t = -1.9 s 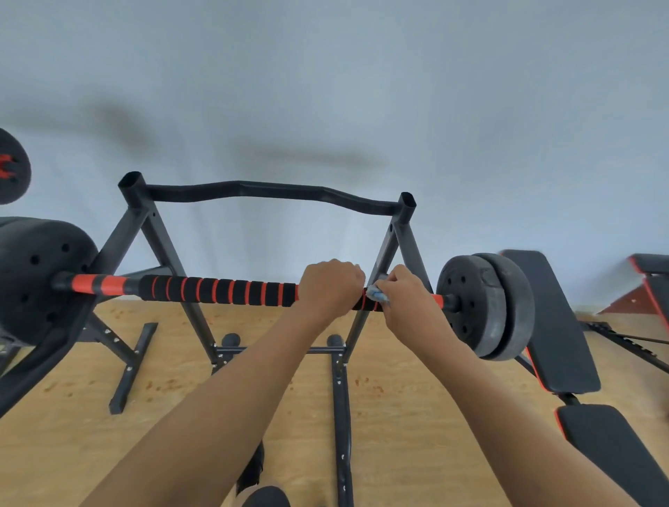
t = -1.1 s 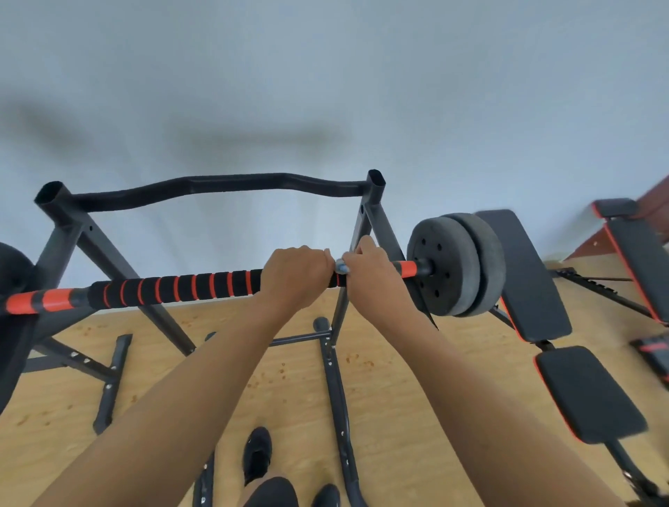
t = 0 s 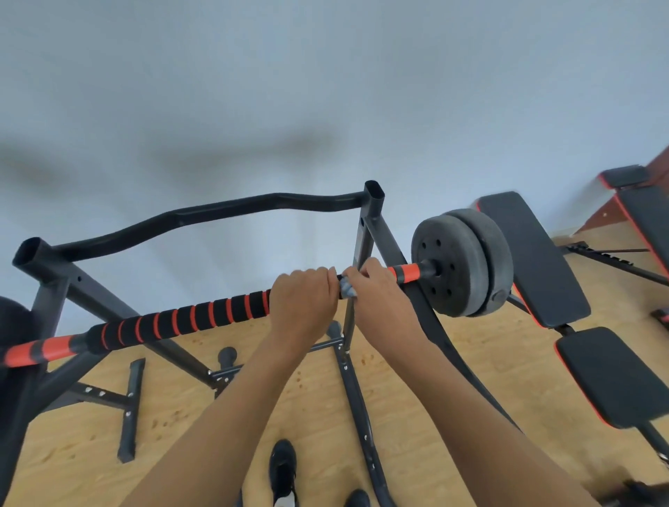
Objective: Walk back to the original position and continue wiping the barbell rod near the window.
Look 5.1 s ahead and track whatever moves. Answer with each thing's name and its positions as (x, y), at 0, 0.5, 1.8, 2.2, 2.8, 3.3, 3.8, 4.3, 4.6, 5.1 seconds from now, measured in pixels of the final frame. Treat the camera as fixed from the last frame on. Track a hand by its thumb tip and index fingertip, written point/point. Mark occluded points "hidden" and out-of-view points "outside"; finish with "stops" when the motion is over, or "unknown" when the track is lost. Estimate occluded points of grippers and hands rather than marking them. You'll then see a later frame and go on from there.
blue and white striped cloth: (347, 289) (347, 287) (378, 260) (387, 267) (368, 308) (391, 324) (394, 368) (433, 356) (437, 361) (266, 358)
barbell with red and black grip and grey plates: (246, 307) (240, 299) (242, 308) (246, 315) (244, 331) (255, 346) (259, 361) (261, 373) (250, 390) (228, 383)
left hand: (324, 284)/(317, 300) (325, 264)/(322, 289) (330, 271)/(319, 291) (335, 288)/(325, 288) (340, 294)/(335, 310) (358, 316)/(349, 326) (364, 353)/(355, 335) (289, 386)/(285, 342) (179, 430)/(168, 395) (165, 389)/(161, 376)
right hand: (363, 298)/(347, 275) (358, 300)/(348, 268) (383, 269)/(370, 275) (391, 279)/(379, 283) (366, 289)/(361, 292) (382, 311)/(373, 297) (391, 337)/(381, 326) (415, 341)/(428, 348) (444, 335)/(426, 322) (236, 369)/(227, 365)

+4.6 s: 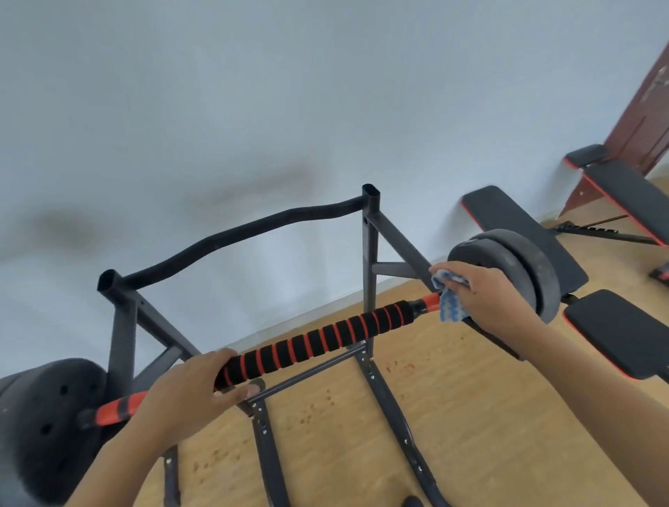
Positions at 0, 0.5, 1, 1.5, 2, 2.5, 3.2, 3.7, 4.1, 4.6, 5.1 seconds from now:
blue and white striped cloth: (450, 297) (317, 318) (390, 311) (382, 318) (412, 303) (351, 265) (367, 320) (373, 304) (346, 252) (332, 240) (290, 301)
barbell with red and black grip and grey plates: (308, 345) (289, 346) (296, 342) (292, 341) (300, 316) (279, 301) (284, 298) (287, 292) (276, 293) (263, 296) (256, 298)
left hand: (259, 384)/(243, 365) (242, 356)/(229, 359) (242, 342)/(224, 364) (272, 368)/(244, 354) (267, 336)/(241, 331) (263, 316)/(236, 322) (263, 317)/(235, 323) (259, 303)/(241, 316) (229, 313)/(206, 330) (195, 314)/(182, 336) (190, 320)/(177, 338)
right hand: (450, 274)/(434, 270) (295, 330)/(287, 331) (397, 299)/(395, 294) (404, 287)/(392, 292) (426, 273)/(417, 270) (350, 266)/(345, 258) (351, 307)/(351, 307) (366, 291)/(369, 292) (342, 248)/(341, 250) (324, 231)/(329, 228) (280, 279)/(275, 276)

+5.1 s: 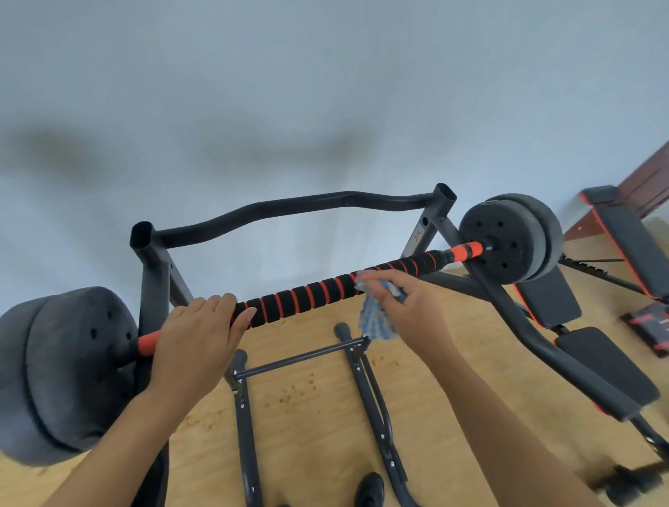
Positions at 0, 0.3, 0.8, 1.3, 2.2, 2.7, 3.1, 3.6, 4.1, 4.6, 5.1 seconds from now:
blue and white striped cloth: (377, 308) (425, 265) (395, 273) (339, 328) (299, 280) (269, 331) (412, 269) (402, 268) (401, 273) (364, 272) (324, 263)
left hand: (249, 307)/(226, 322) (250, 306)/(226, 323) (251, 308)/(227, 323) (252, 305)/(229, 323) (220, 292)/(222, 304) (226, 293)/(223, 306) (233, 295)/(227, 305) (242, 295)/(229, 312) (226, 301)/(227, 293) (216, 318)/(227, 292) (216, 303)/(221, 303)
right hand: (370, 281)/(360, 275) (423, 257)/(420, 256) (392, 284)/(383, 286) (339, 324)/(332, 327) (294, 265)/(299, 264) (260, 328)/(263, 322) (421, 267)/(421, 255) (414, 270)/(412, 258) (395, 277)/(402, 269) (359, 275)/(364, 268) (317, 264)/(323, 258)

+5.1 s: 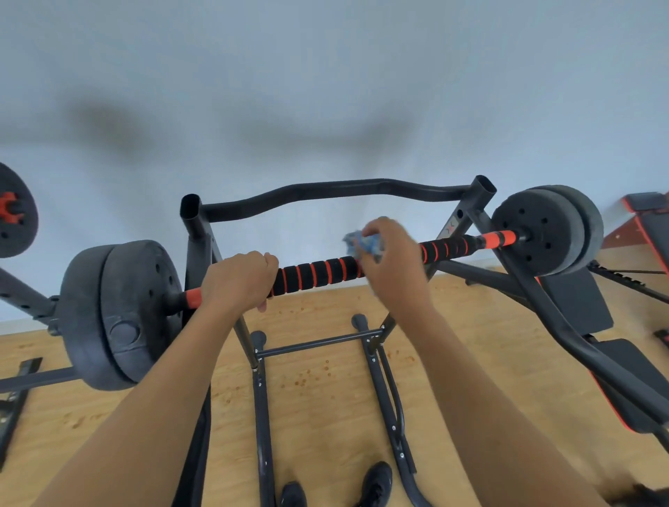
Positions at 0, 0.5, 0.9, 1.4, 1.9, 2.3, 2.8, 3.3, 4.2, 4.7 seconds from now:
blue and white striped cloth: (364, 245) (485, 238) (307, 259) (395, 237) (495, 248) (290, 260) (459, 227) (265, 253) (324, 241) (343, 230)
barbell with red and black grip and grey plates: (353, 268) (354, 267) (358, 261) (360, 265) (366, 259) (362, 254) (361, 247) (358, 238) (350, 238) (348, 239)
left hand: (254, 277)/(260, 277) (256, 275)/(260, 273) (251, 260)/(252, 254) (307, 295)/(281, 283) (308, 288)/(284, 266) (271, 259)/(271, 265) (268, 230)/(259, 256) (248, 236)/(250, 235) (252, 234)/(253, 239) (257, 226)/(255, 243)
right hand: (356, 245)/(363, 239) (491, 244)/(495, 244) (314, 259)/(316, 258) (399, 239)/(399, 236) (494, 248)/(500, 246) (301, 265)/(294, 250) (471, 236)/(470, 224) (283, 258)/(272, 237) (341, 245)/(332, 227) (355, 215)/(349, 212)

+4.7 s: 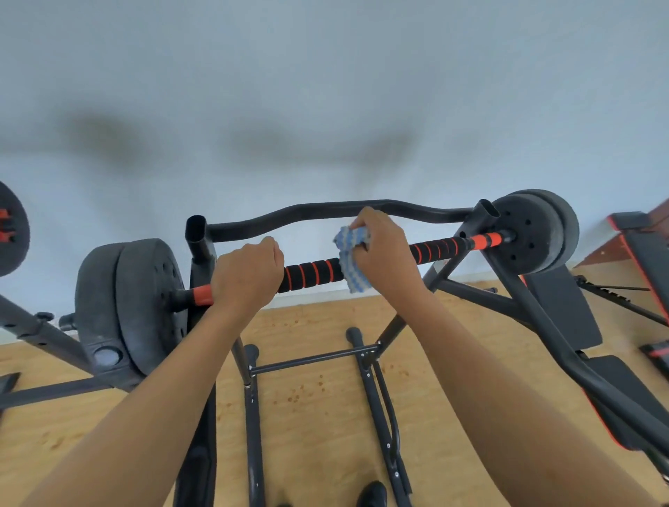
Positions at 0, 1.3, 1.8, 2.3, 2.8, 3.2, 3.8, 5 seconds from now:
blue and white striped cloth: (352, 256) (354, 287) (302, 270) (409, 251) (432, 220) (446, 238) (469, 218) (492, 265)
barbell with red and black grip and grey plates: (358, 266) (357, 265) (357, 261) (353, 262) (363, 258) (360, 248) (368, 251) (368, 251)
left hand: (264, 249)/(261, 267) (256, 260)/(261, 265) (260, 255)/(260, 263) (268, 244)/(259, 265) (282, 247)/(270, 286) (265, 252)/(259, 235) (449, 238)/(430, 221) (434, 224)/(444, 212)
right hand: (365, 241)/(359, 237) (362, 286)/(354, 271) (315, 276)/(305, 261) (428, 249)/(412, 239) (450, 225)/(428, 214) (463, 236)/(448, 225) (486, 194)/(466, 208) (531, 230)/(516, 253)

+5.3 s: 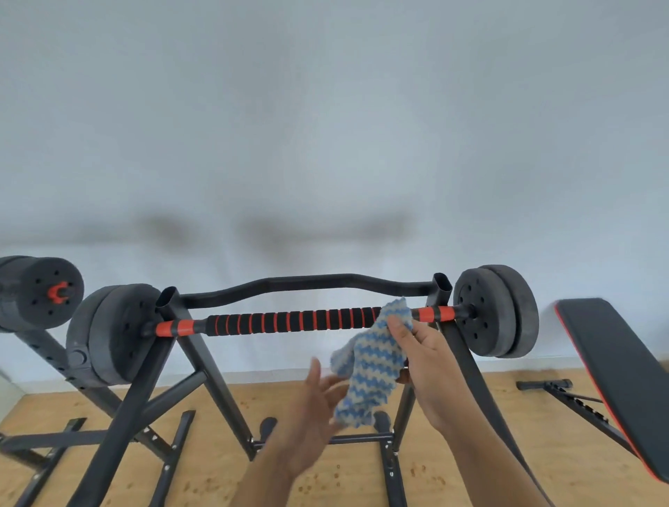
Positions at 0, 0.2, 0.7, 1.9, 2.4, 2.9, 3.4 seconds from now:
blue and white striped cloth: (373, 362) (390, 393) (357, 414) (323, 379) (298, 377) (305, 315) (309, 324)
left hand: (328, 355)/(356, 374) (363, 396)/(368, 387) (323, 387)/(324, 358) (286, 377)/(281, 363) (262, 354)/(255, 356) (325, 279)/(329, 270) (314, 297)/(313, 293)
right hand: (393, 314)/(377, 328) (403, 326)/(385, 339) (382, 370)/(397, 335) (340, 393)/(337, 347) (334, 354)/(333, 353) (303, 345)/(311, 341) (322, 368)/(327, 363)

